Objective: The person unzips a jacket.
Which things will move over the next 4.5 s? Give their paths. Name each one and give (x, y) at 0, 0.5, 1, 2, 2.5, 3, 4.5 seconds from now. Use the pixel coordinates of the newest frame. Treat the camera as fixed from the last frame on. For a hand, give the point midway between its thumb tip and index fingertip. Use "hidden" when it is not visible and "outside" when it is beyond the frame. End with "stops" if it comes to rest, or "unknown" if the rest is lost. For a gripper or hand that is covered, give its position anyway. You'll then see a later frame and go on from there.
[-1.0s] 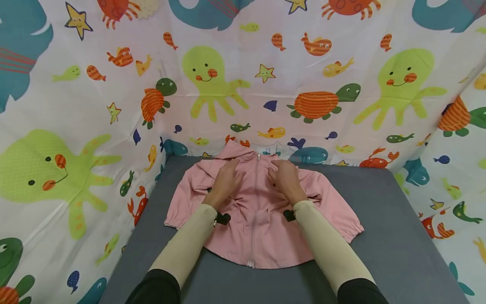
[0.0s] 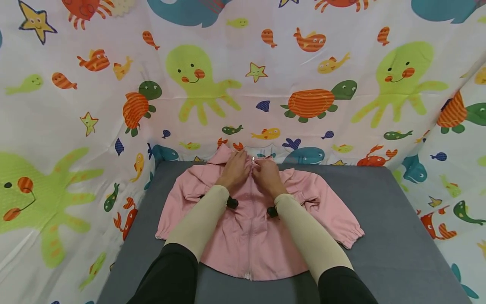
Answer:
pink child's jacket: (252, 216) (252, 216) (251, 216) (247, 213) (242, 213) stops
left hand: (250, 158) (249, 162) (250, 159) (237, 131) (234, 119) (229, 111) (219, 153)
right hand: (255, 167) (253, 164) (251, 158) (248, 200) (241, 244) (234, 277) (247, 216)

